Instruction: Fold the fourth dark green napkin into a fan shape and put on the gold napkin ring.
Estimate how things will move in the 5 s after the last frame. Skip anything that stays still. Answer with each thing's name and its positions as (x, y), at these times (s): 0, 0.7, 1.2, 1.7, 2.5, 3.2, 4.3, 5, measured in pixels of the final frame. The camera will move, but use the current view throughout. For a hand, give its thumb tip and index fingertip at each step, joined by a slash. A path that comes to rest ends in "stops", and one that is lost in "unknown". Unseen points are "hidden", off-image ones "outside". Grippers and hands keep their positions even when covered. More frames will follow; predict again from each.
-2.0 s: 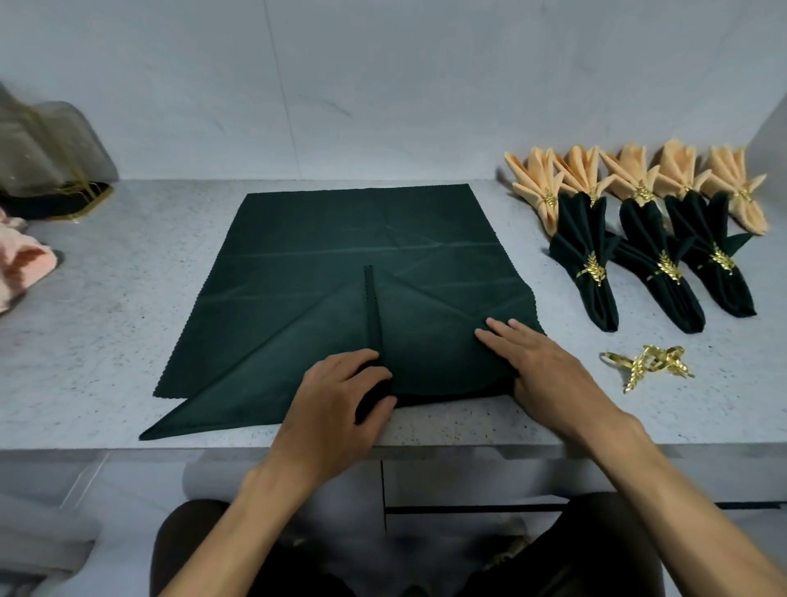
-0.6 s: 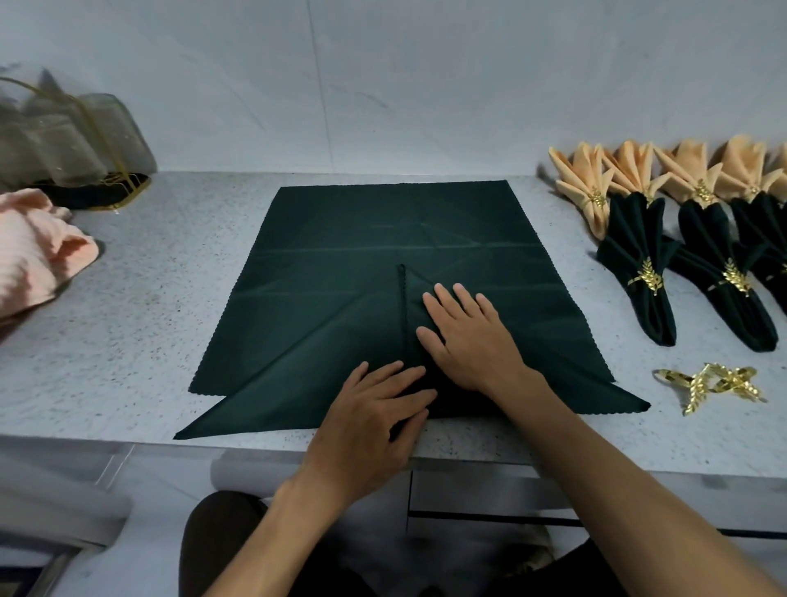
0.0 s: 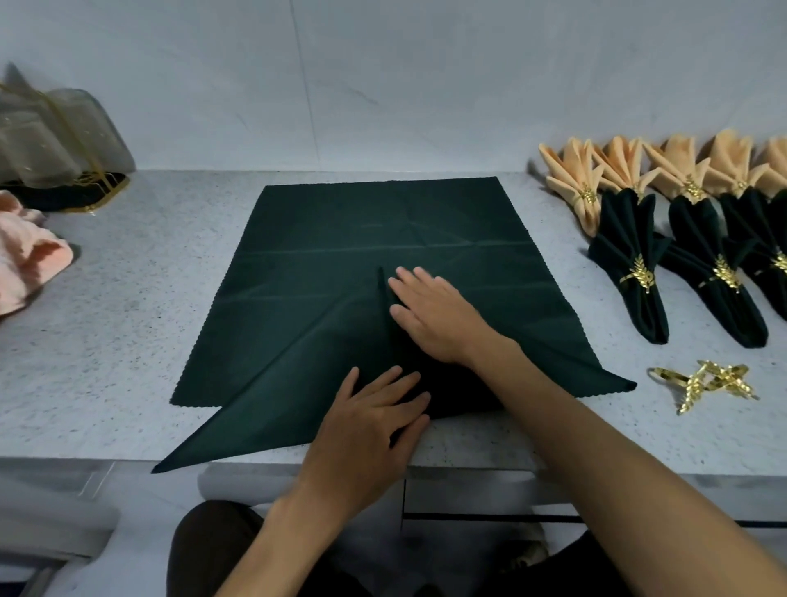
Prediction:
dark green napkin (fan-folded): (381, 357) (381, 362) (378, 361) (400, 348) (406, 333) (406, 333) (422, 344) (383, 325)
left hand: (421, 415)/(425, 395) (311, 343)/(323, 330) (285, 373)/(309, 360) (306, 346)/(307, 356) (331, 297)/(311, 327) (330, 311)/(327, 301) (403, 392)/(396, 386) (396, 382)/(395, 382)
right hand: (399, 306)/(397, 279) (399, 381)/(402, 365) (407, 383)/(396, 380) (409, 387)/(392, 387) (383, 357)/(403, 376) (396, 363)/(400, 367) (535, 340)/(515, 348) (415, 266)/(403, 267)

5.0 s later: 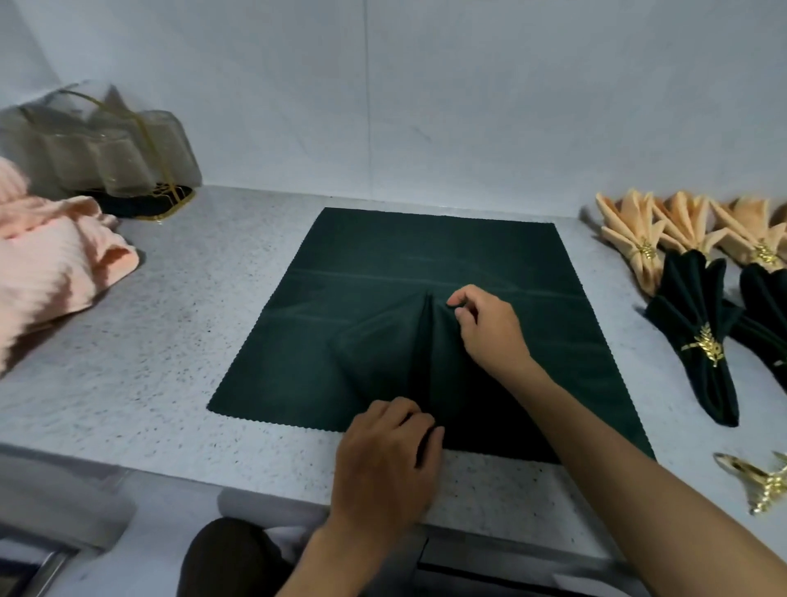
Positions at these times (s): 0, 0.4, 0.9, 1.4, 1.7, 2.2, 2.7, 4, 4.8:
dark green napkin (fan-folded): (424, 367) (423, 363) (469, 398) (475, 406) (487, 410) (480, 408) (487, 410) (481, 400) (519, 413)
left hand: (435, 431)/(434, 430) (423, 403)/(425, 411) (405, 407)/(417, 380) (427, 415)/(434, 394) (474, 377)/(461, 334) (466, 372)/(454, 331) (472, 395)/(459, 359) (432, 386)/(444, 388) (489, 383)/(494, 382)
right hand: (462, 308)/(449, 307) (458, 312)/(453, 311) (520, 370)/(517, 357) (491, 415)/(508, 401) (496, 413)/(516, 411) (488, 350)/(503, 319) (525, 413)/(521, 361) (526, 423)/(524, 426) (475, 468)/(476, 473)

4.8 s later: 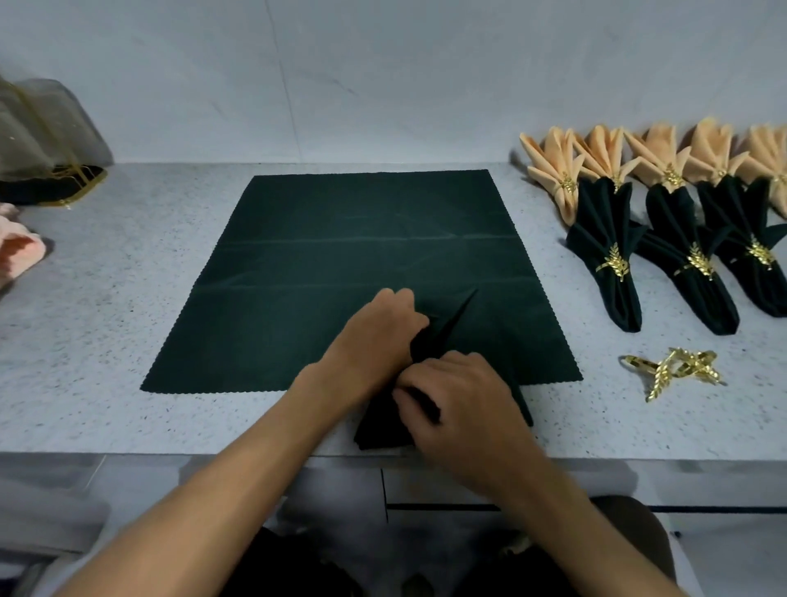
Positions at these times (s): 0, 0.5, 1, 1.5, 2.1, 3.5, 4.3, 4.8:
dark green napkin (fan-folded): (443, 345) (461, 371) (447, 353) (441, 356) (443, 356) (399, 349) (415, 347) (434, 358)
left hand: (417, 323)/(424, 322) (443, 365)/(425, 331) (435, 371)/(432, 354) (424, 349)/(425, 360) (402, 349)/(421, 341) (349, 375)/(381, 349) (414, 339)/(412, 341) (439, 345)/(443, 304)
right hand: (398, 396)/(402, 403) (511, 396)/(476, 386) (465, 339)/(467, 326) (466, 358)/(474, 361) (474, 365)/(471, 364) (406, 354)/(410, 358) (446, 324)/(444, 296) (452, 341)/(444, 295)

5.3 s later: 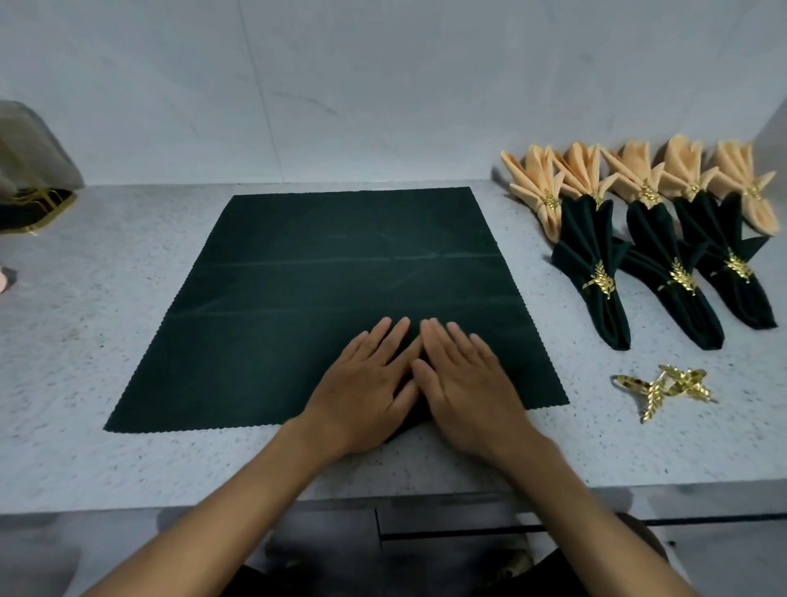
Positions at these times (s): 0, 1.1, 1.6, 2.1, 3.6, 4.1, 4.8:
dark green napkin (fan-folded): (416, 394) (431, 378) (426, 371) (445, 369) (492, 351) (483, 359) (475, 357)
gold leaf napkin ring: (647, 393) (647, 393) (647, 393) (647, 393) (647, 393) (640, 392) (558, 348)
left hand: (417, 376)/(421, 325) (405, 371)/(404, 369) (390, 334)/(386, 317) (430, 362)/(421, 328) (444, 343)/(467, 334) (435, 354)/(455, 348) (421, 349)/(444, 342)
right hand: (430, 366)/(428, 317) (478, 365)/(453, 353) (477, 358)/(471, 345) (480, 376)/(474, 344) (644, 395)/(686, 370) (663, 370)/(658, 361) (570, 334)/(569, 360)

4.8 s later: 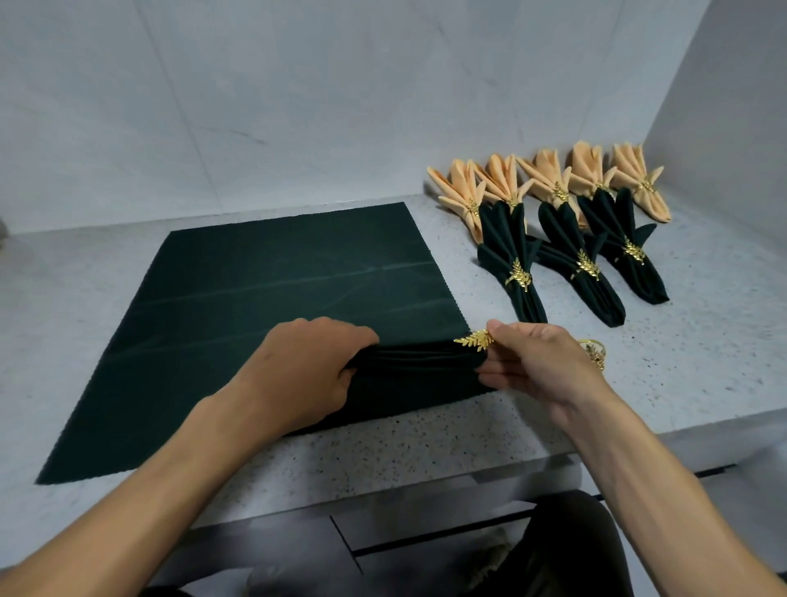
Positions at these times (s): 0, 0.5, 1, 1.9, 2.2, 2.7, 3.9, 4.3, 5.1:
dark green napkin (fan-folded): (400, 358) (402, 362) (388, 372) (360, 395) (380, 398) (360, 352) (349, 350) stops
gold leaf napkin ring: (476, 341) (447, 347) (433, 366) (385, 388) (395, 390) (393, 374) (355, 361) stops
left hand: (348, 357)/(370, 347) (353, 358)/(370, 357) (352, 368)/(364, 370) (334, 385)/(353, 381) (396, 408)/(385, 389) (381, 374)/(390, 361) (334, 367)/(317, 322) (320, 354)/(321, 346) (306, 359)/(296, 372)
right hand: (482, 326)/(482, 350) (457, 331)/(457, 343) (423, 397)/(409, 349) (406, 407)/(401, 374) (408, 402)/(402, 388) (398, 395)/(409, 395) (376, 352)/(377, 334) (383, 343)/(384, 333) (388, 353)/(398, 350)

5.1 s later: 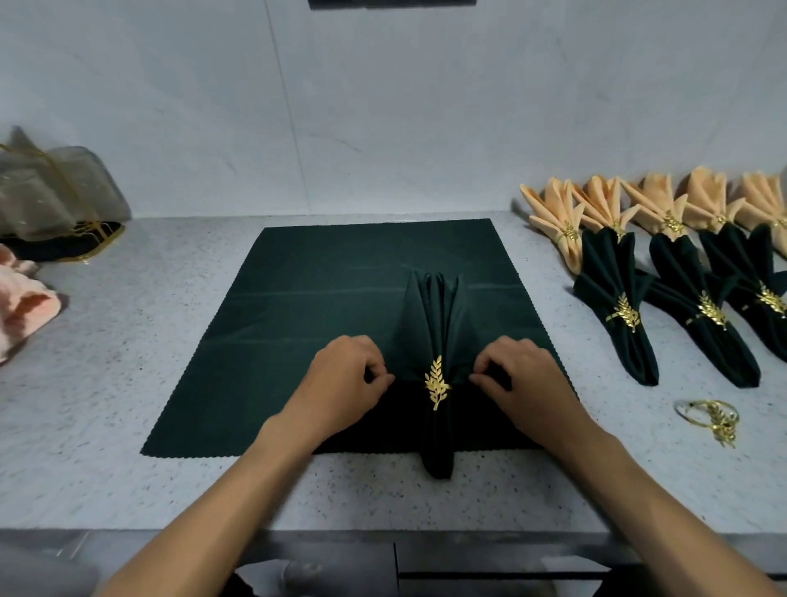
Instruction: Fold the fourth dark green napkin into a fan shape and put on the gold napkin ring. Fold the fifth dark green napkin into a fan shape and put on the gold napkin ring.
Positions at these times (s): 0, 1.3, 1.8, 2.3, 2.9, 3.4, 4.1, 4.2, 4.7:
dark green napkin (fan-folded): (435, 369) (437, 369) (569, 324) outside outside outside outside stops
dark green napkin (flat square): (363, 318) (363, 318) (363, 318) (363, 318) (363, 318) (363, 318) (384, 333) (385, 324) (417, 366)
gold leaf napkin ring: (437, 383) (443, 380) (523, 340) outside outside outside hidden hidden hidden
left hand: (390, 372)/(378, 384) (393, 370)/(375, 377) (485, 369)/(513, 360) (554, 325)/(547, 315) (550, 331)/(544, 316) (558, 318)/(555, 322) (342, 450)/(379, 407) (336, 429)/(371, 398) (284, 447)/(305, 445)
right hand: (474, 379)/(486, 377) (431, 374)/(471, 406) (495, 338)/(535, 366) outside outside outside (458, 444)/(432, 426) (473, 432)/(445, 418) (606, 434)/(587, 435)

